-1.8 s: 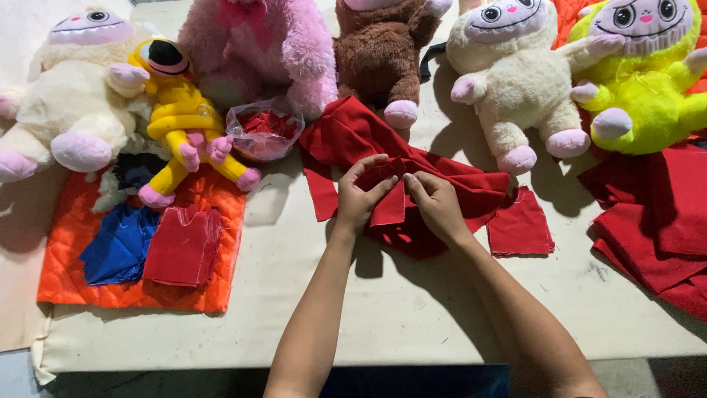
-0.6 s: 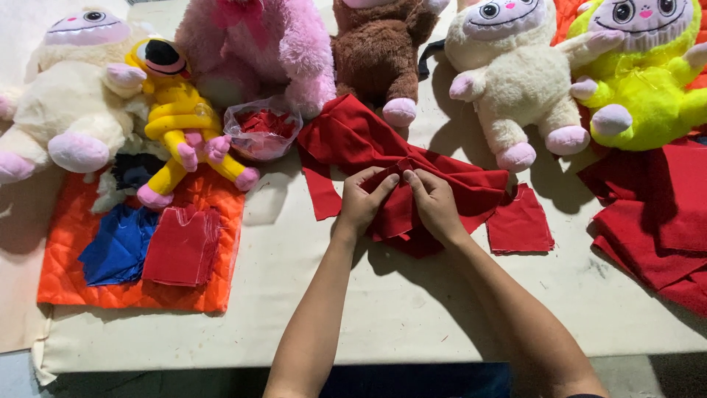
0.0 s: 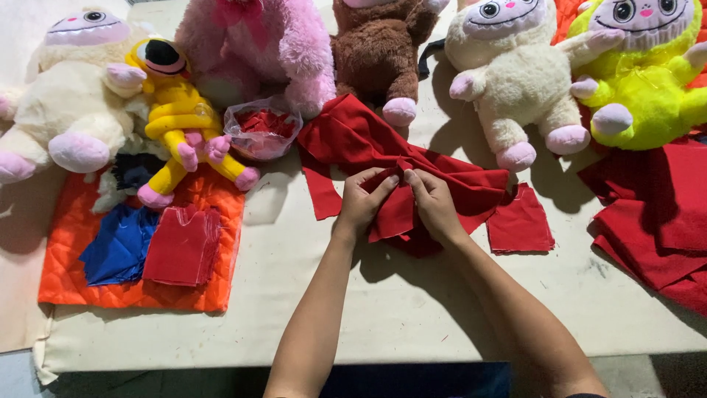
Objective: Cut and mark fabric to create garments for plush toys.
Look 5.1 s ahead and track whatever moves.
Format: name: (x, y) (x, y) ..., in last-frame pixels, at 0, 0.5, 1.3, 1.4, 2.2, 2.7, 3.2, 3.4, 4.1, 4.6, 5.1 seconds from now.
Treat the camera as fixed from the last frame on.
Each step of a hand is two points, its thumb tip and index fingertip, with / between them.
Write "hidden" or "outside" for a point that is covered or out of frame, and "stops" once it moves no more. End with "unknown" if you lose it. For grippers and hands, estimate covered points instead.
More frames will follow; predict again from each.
large red cloth: (400, 158) (399, 158) (398, 158) (398, 157) (398, 159) (374, 168) stops
small red fabric cutout: (393, 210) (391, 212) (388, 212) (388, 212) (389, 213) (319, 198) (363, 188) (370, 193) (368, 197) (372, 197) (376, 196)
black thread snips: hidden hidden hidden hidden hidden hidden (386, 177) (391, 170) (411, 144) (285, 101) (391, 166)
left hand: (401, 174)/(401, 174) (395, 171)/(398, 177) (393, 171)/(396, 176) (393, 171)/(396, 176) (394, 173)/(397, 178) (311, 157)/(319, 160) (354, 157)/(349, 154) (370, 167)/(360, 154) (366, 162)/(364, 161) (357, 176)/(360, 177) (376, 183)/(374, 180)
right hand: (405, 166)/(408, 195) (407, 172)/(409, 194) (402, 175)/(401, 195) (403, 174)/(398, 194) (413, 170)/(410, 193) (400, 188)/(399, 168) (389, 179)/(387, 171) (393, 176)/(380, 166) (399, 147)/(394, 140) (274, 107)/(272, 103) (365, 175)/(369, 175)

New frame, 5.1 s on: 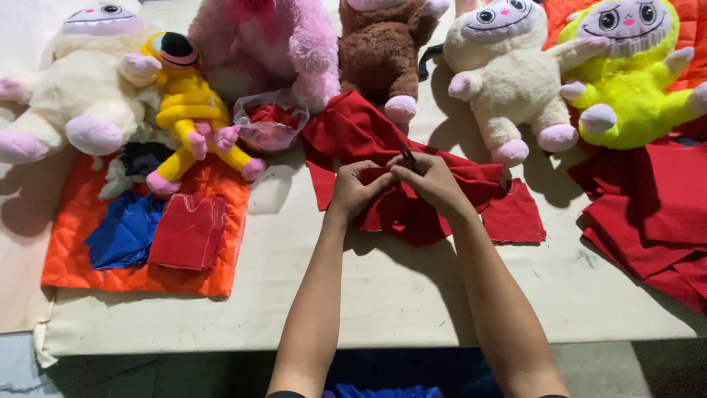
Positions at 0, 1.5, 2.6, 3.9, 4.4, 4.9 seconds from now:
small red fabric cutout: (393, 190) (398, 159) (381, 146) (389, 152) (394, 153) (395, 153)
black thread snips: (410, 160) (443, 165) hidden (409, 184) stops
left hand: (394, 178)/(392, 175) (362, 147)/(350, 127) (390, 162)/(376, 137) (397, 167)/(383, 137) (402, 171)/(387, 136) (405, 174)/(388, 136)
right hand: (385, 168)/(388, 169) (421, 155)/(433, 165) (403, 167)/(391, 164) (410, 168)/(401, 170) stops

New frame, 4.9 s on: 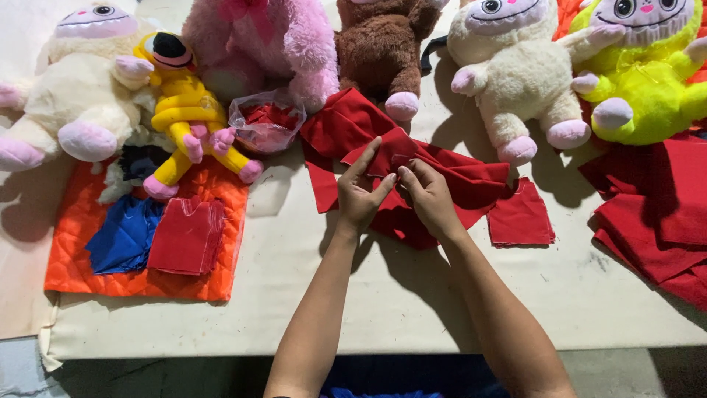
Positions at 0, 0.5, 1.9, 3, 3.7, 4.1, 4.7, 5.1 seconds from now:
small red fabric cutout: (384, 155) (386, 153) (396, 167) (387, 163) (385, 162) (380, 161) (402, 179) (409, 164)
black thread snips: (401, 186) (403, 186) (433, 167) (400, 195) (399, 195) (399, 195) (438, 164) (444, 154)
left hand: (396, 176)/(376, 137) (396, 174)/(371, 135) (399, 180)/(388, 143) (385, 169)/(351, 127) (387, 173)/(354, 125) (382, 173)/(350, 122) (401, 179)/(402, 156) (393, 170)/(389, 152)
right hand: (402, 169)/(395, 175) (403, 167)/(396, 173) (408, 169)/(417, 172) (398, 173)/(397, 192) (397, 173)/(398, 194) (392, 175)/(394, 193) (411, 168)/(419, 170) (437, 151)/(427, 157)

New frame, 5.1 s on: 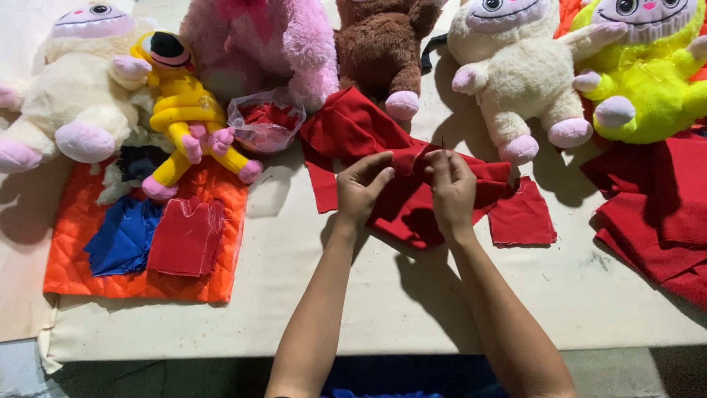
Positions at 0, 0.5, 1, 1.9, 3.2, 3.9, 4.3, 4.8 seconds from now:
small red fabric cutout: (409, 163) (386, 162) (390, 163) (397, 162) (399, 160) (405, 164) stops
black thread snips: (444, 153) (400, 191) (404, 190) (412, 184) (410, 182) (411, 186) stops
right hand: (438, 150)/(427, 156) (405, 171)/(391, 183) (404, 171)/(397, 188) (417, 164)/(412, 192) (420, 170)/(417, 200) (410, 169)/(410, 195) stops

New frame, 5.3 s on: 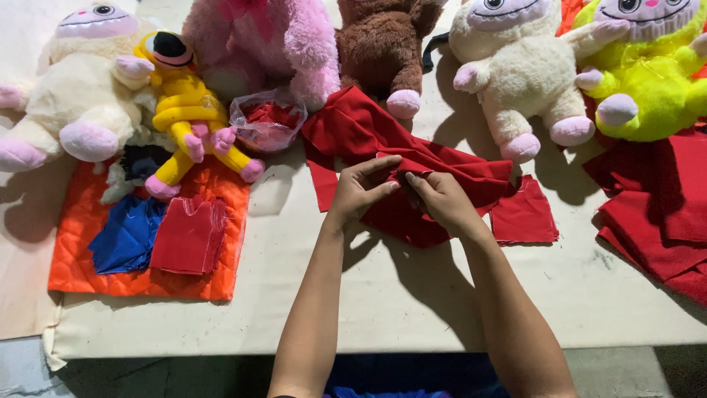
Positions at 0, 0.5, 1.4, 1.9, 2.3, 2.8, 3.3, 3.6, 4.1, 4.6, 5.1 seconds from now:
large red cloth: (414, 149) (414, 149) (414, 149) (414, 149) (414, 149) (414, 149) (414, 149) (387, 164) (368, 159) stops
small red fabric cutout: (407, 168) (417, 177) (411, 156) (407, 154) (410, 146) (384, 152) (422, 180) (459, 177) (509, 210) (515, 214) (505, 217)
black thread snips: (410, 190) (407, 196) (448, 160) (435, 160) (438, 164) (416, 184) (438, 182) (482, 170) (534, 186) (546, 200) (509, 193)
left hand: (399, 186)/(397, 156) (395, 197)/(398, 165) (396, 199)/(399, 168) (311, 117)/(318, 109) (345, 140)/(349, 148) (378, 161)/(370, 148) (418, 197)/(414, 199) (432, 200)/(431, 177) (397, 198)/(378, 164) stops
right hand: (408, 174)/(411, 201) (402, 180)/(405, 200) (429, 160)/(426, 152) (421, 160)/(415, 148) (430, 162)/(418, 140) (407, 189)/(397, 152) (413, 194)/(409, 178) (453, 177)/(460, 176) (517, 195)/(525, 201) (522, 208)/(537, 214) (494, 196)/(511, 196)

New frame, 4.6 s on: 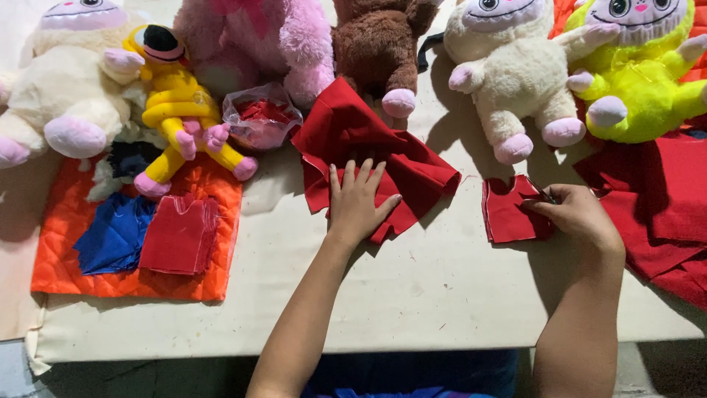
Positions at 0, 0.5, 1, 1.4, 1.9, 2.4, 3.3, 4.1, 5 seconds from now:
small red fabric cutout: (514, 210) (505, 213) (497, 212) (495, 220) (508, 213) (512, 212) (512, 211) (502, 214) (525, 212)
black thread snips: (545, 196) (510, 189) (504, 182) (495, 182) (531, 175) (551, 195) (554, 199) (514, 193) (453, 170)
left hand: (399, 195)/(381, 162) (400, 195)/(381, 161) (398, 197)/(382, 164) (398, 197)/(383, 165) (399, 197)/(383, 164) (401, 196)/(382, 162) (399, 195)/(382, 162) (399, 197)/(384, 164) (352, 155)/(355, 147)
right hand: (522, 204)/(536, 210) (495, 191)/(511, 192) (503, 191)/(511, 185) (485, 190)/(509, 187) (519, 180)/(526, 173) (523, 193)/(540, 199) (532, 197)/(549, 209) (492, 203)/(509, 186) (445, 175)/(440, 160)

